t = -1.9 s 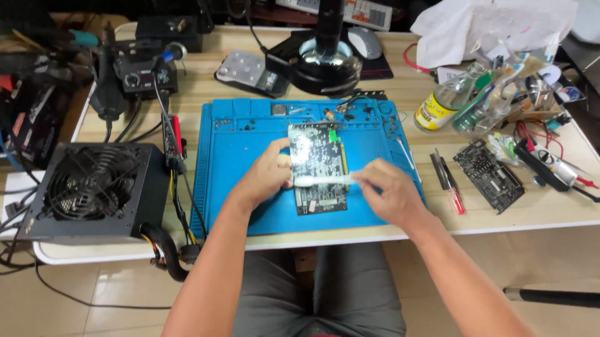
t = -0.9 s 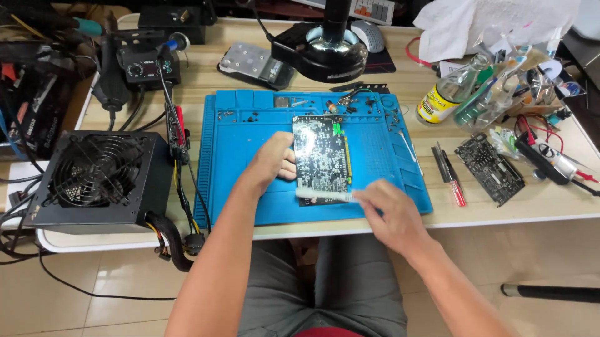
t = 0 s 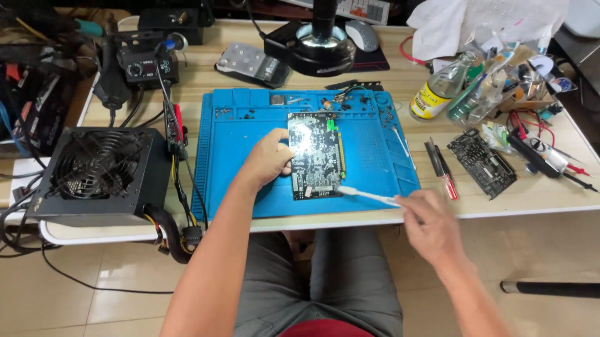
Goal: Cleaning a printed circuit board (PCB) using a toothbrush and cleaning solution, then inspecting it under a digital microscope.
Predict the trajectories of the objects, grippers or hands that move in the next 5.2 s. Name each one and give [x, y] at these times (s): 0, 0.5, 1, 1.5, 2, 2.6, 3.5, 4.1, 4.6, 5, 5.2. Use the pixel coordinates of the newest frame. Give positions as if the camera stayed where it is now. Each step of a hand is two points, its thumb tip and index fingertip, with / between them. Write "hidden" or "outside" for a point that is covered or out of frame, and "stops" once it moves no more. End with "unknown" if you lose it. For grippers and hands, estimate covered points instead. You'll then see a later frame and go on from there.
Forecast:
white toothbrush: [374, 197] [368, 189] [343, 185] [347, 183] [348, 174] [344, 167] [371, 176] [368, 201] [359, 200] [359, 159] [353, 124]
right hand: [402, 211]/[390, 203] [392, 205]/[382, 198] [374, 198]/[363, 192] [375, 192]/[365, 186] [377, 181]/[366, 176] [374, 177]/[365, 171] [395, 188]/[386, 183] [397, 201]/[386, 197] [386, 200]/[376, 197] [387, 164]/[376, 159] [380, 140]/[370, 131]

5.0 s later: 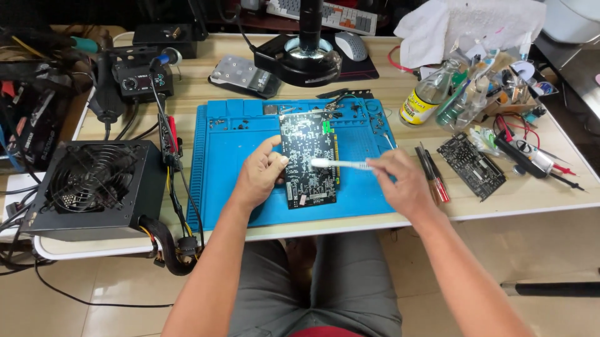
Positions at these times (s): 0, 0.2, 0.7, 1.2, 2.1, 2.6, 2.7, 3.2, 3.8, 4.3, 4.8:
white toothbrush: [349, 165] [342, 131] [328, 155] [336, 150] [322, 140] [348, 132] [347, 132] [343, 143] [335, 169] [341, 171] [334, 129]
right hand: [376, 169]/[365, 164] [368, 145]/[359, 137] [359, 162]/[350, 155] [365, 162]/[355, 156] [353, 149]/[345, 144] [370, 147]/[363, 140] [370, 149]/[363, 143] [371, 159]/[362, 151] [363, 177]/[354, 169] [366, 180]/[359, 172] [358, 146]/[353, 139]

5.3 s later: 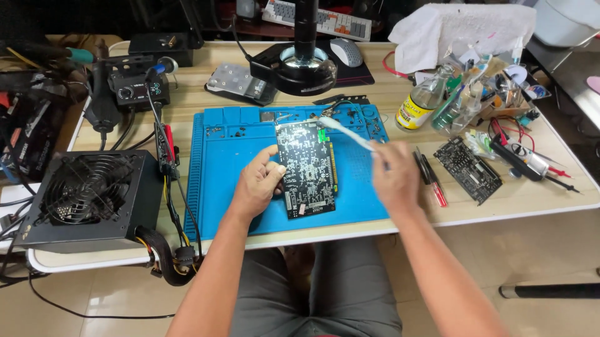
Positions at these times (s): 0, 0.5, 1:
white toothbrush: [353, 136] [330, 146] [308, 131]
right hand: [377, 152]/[370, 148] [358, 158]/[349, 149] [337, 143]/[326, 136]

